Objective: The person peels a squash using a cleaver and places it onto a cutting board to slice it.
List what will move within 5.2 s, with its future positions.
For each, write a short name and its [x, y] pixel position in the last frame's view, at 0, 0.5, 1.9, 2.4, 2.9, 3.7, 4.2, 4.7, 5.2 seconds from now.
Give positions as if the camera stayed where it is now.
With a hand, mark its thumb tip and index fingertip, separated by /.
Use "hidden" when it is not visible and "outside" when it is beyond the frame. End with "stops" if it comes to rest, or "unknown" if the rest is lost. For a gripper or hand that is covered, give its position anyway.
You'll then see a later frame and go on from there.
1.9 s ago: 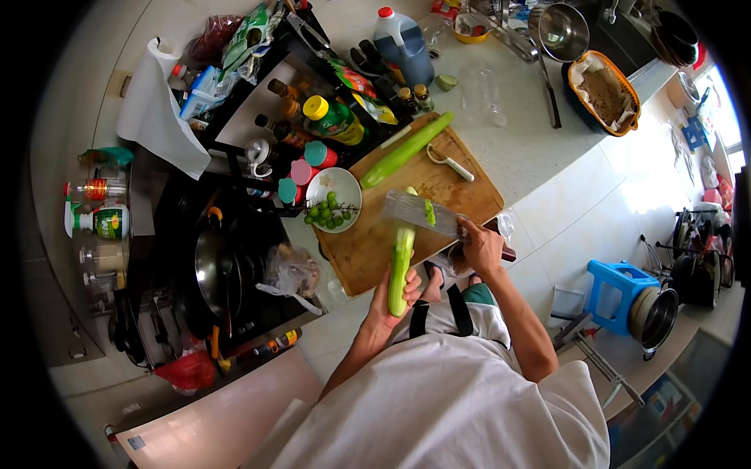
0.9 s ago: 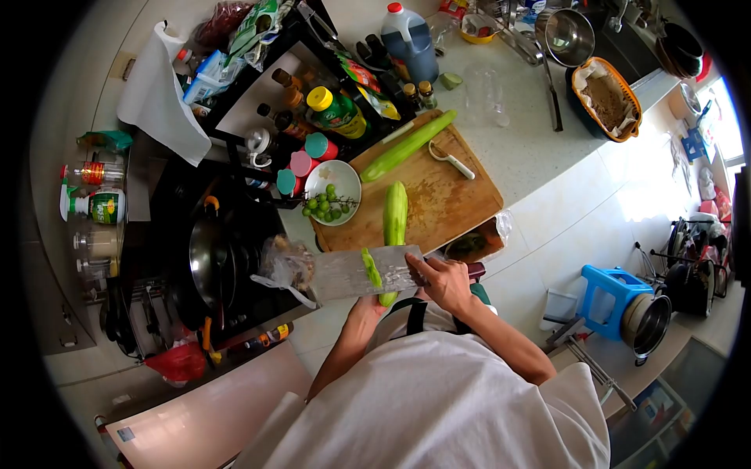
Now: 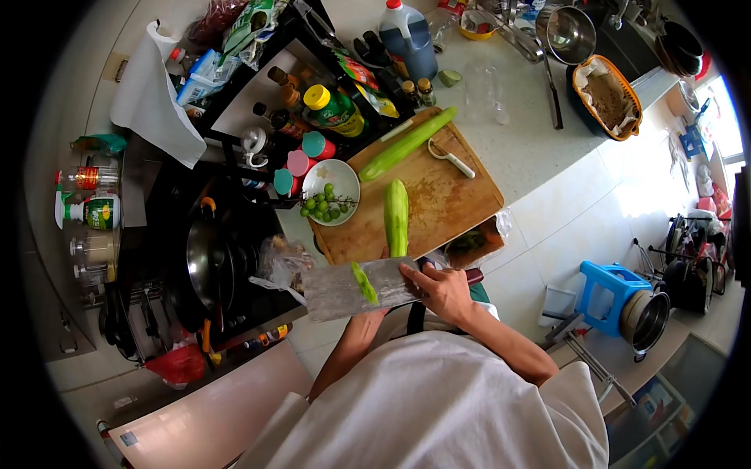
peeled pale green squash: [397, 240] [399, 241] [398, 238] [399, 236] [398, 236] [397, 241] [396, 244] [375, 247] [390, 241]
steel cleaver with dark red handle: [373, 287] [379, 286] [396, 267] [394, 264] [387, 264] [415, 241] [416, 238] [443, 233] [495, 266]
left hand: [385, 252]/[399, 240] [387, 253]/[399, 241] [389, 257]/[402, 256] [391, 260]/[402, 262] [393, 260]/[401, 262] [394, 256]/[402, 260] [388, 253]/[398, 264] [360, 262]/[373, 264] [372, 264]/[357, 247]
right hand: [418, 290]/[403, 266] [424, 287]/[410, 264] [438, 276]/[425, 252] [439, 271]/[425, 247] [435, 272]/[418, 247] [452, 255]/[441, 233] [453, 251]/[443, 229] [482, 249]/[473, 226] [528, 281]/[522, 264]

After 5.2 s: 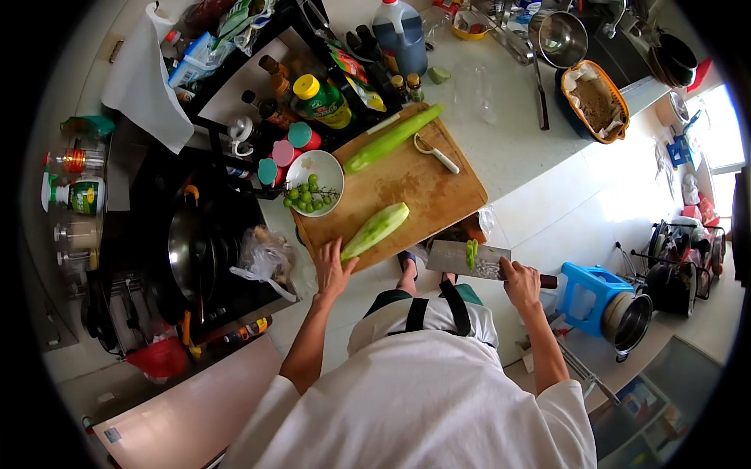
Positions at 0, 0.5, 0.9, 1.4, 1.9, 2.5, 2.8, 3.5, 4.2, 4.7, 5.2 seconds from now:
peeled pale green squash: [372, 233] [362, 237] [362, 237] [362, 237] [362, 237] [362, 237] [362, 237] [361, 237] [376, 233] [354, 210] [375, 217]
steel cleaver with dark red handle: [478, 261] [474, 254] [471, 253] [468, 252] [482, 258] [480, 262] [507, 278] [484, 261] [455, 264] [461, 261] [467, 253]
left hand: [354, 256]/[339, 239] [450, 273]/[461, 263] [457, 262]/[460, 247] [469, 263]/[479, 246] [465, 254]/[463, 235] [450, 240]/[448, 235] [452, 243]/[448, 241] [357, 259]/[339, 241] [385, 234]/[373, 218] [337, 181]/[364, 185] [374, 224]/[372, 172]
right hand: [510, 277]/[504, 259] [501, 259]/[497, 248] [492, 257]/[487, 245] [490, 255]/[491, 250] [507, 262]/[507, 258] [508, 263]/[508, 258] [541, 290]/[543, 283] [515, 287]/[520, 275] [485, 291]/[489, 276] [484, 294]/[489, 281] [491, 290]/[496, 275]

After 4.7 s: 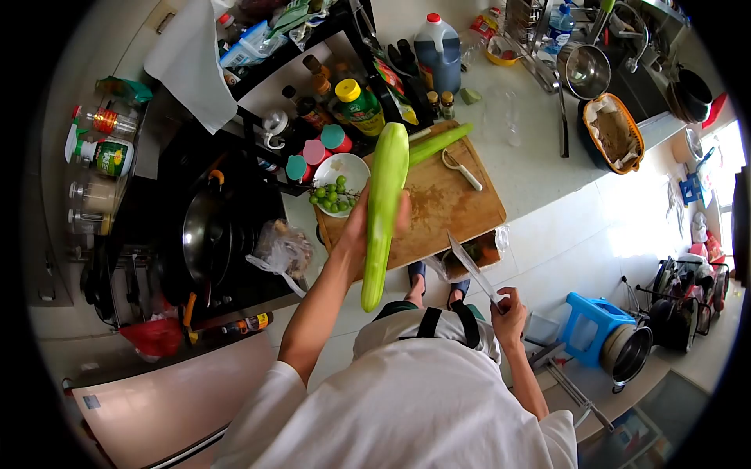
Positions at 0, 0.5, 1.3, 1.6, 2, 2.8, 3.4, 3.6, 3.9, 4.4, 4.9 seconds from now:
peeled pale green squash: [384, 211] [404, 219] [424, 234] [440, 240] [437, 236] [419, 243] [419, 247] [419, 248] [416, 252] stops
steel cleaver with dark red handle: [476, 273] [483, 267] [466, 255] [424, 259] [408, 259] [402, 266] [403, 270] [404, 270] [412, 263] [403, 266] [410, 259]
left hand: [372, 180]/[398, 187] [406, 222]/[407, 176] [371, 255]/[395, 245] [415, 257]/[432, 260] [400, 249]/[416, 249] [402, 262]/[422, 267] [399, 268]/[418, 269] [398, 267]/[418, 269] [400, 265]/[420, 268] stops
right hand: [495, 307]/[501, 294] [502, 303]/[508, 290] [488, 293]/[493, 279] [464, 285]/[460, 265] [445, 280]/[442, 260] [437, 283]/[434, 260] [429, 285]/[435, 261] [433, 285]/[437, 262] [450, 280]/[446, 258] [438, 283]/[433, 259] [448, 279]/[445, 255]

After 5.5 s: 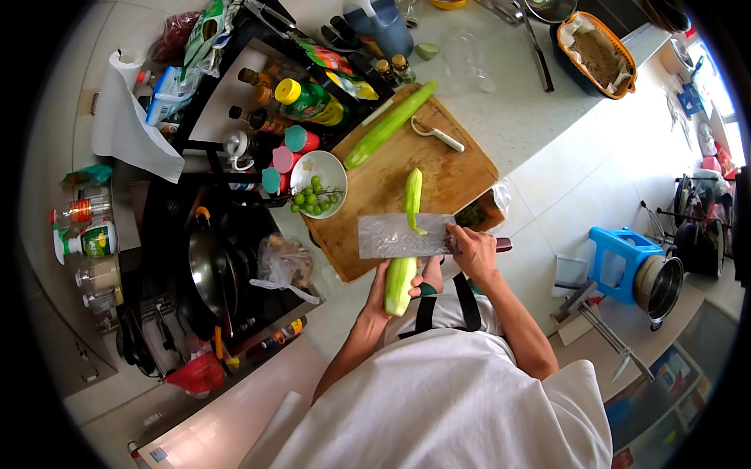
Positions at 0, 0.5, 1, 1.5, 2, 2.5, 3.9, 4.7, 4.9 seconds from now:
steel cleaver with dark red handle: [415, 237] [412, 237] [416, 227] [433, 216] [411, 236] [383, 269] [393, 257] [401, 243] [402, 241]
left hand: [389, 254]/[412, 255] [393, 255]/[415, 256] [390, 257]/[413, 256] [388, 256]/[410, 255] [387, 256]/[408, 256] [374, 262]/[392, 258] [390, 257]/[412, 253] [386, 254]/[412, 255] [385, 254]/[412, 254]
right hand: [456, 248]/[451, 226] [455, 248]/[446, 228] [455, 239]/[450, 219] [468, 232]/[466, 211] [452, 250]/[448, 227] [430, 271]/[421, 250] [440, 263]/[429, 240] [447, 256]/[436, 233] [447, 253]/[438, 230]

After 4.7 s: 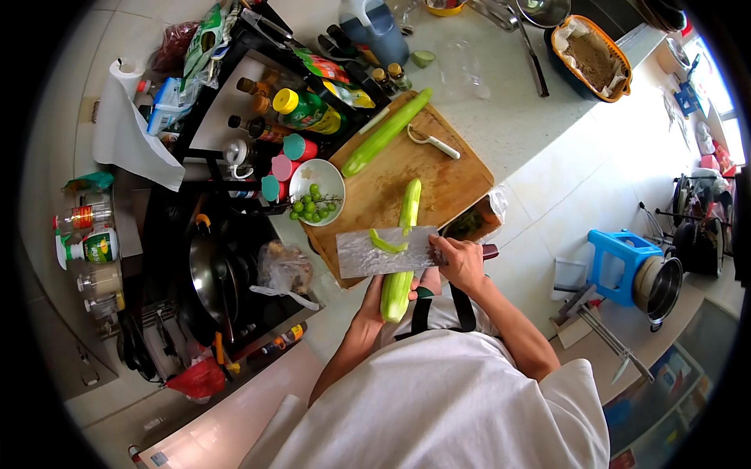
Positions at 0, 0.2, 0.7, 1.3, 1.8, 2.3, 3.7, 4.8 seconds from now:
steel cleaver with dark red handle: [398, 250] [399, 248] [425, 225] [404, 229] [406, 226] [409, 226] [389, 253] [386, 265]
right hand: [443, 262]/[432, 240] [444, 259]/[435, 237] [459, 242]/[457, 220] [444, 246]/[437, 224] [441, 243]/[439, 224] [448, 239]/[443, 223] [434, 266]/[423, 244] [429, 272]/[418, 249]

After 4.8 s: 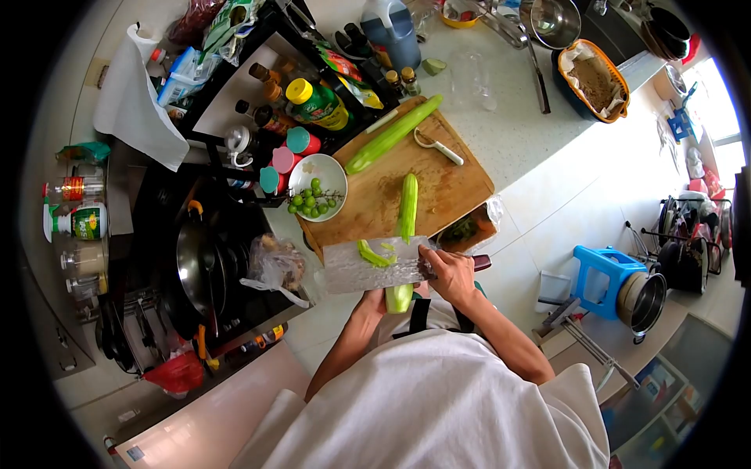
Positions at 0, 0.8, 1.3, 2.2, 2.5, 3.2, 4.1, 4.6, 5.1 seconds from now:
peeled pale green squash: [405, 240] [407, 250] [402, 260] [402, 260] [403, 261] [400, 263] stops
steel cleaver with dark red handle: [388, 263] [392, 258] [408, 238] [417, 230] [394, 238] [406, 224] [408, 228] [411, 222] [414, 215]
right hand: [430, 272]/[422, 248] [434, 267]/[426, 244] [443, 256]/[440, 233] [452, 248]/[449, 227] [435, 253]/[428, 231] [444, 242]/[439, 221] [445, 244]/[439, 224] [449, 240]/[444, 219] [453, 234]/[448, 218]

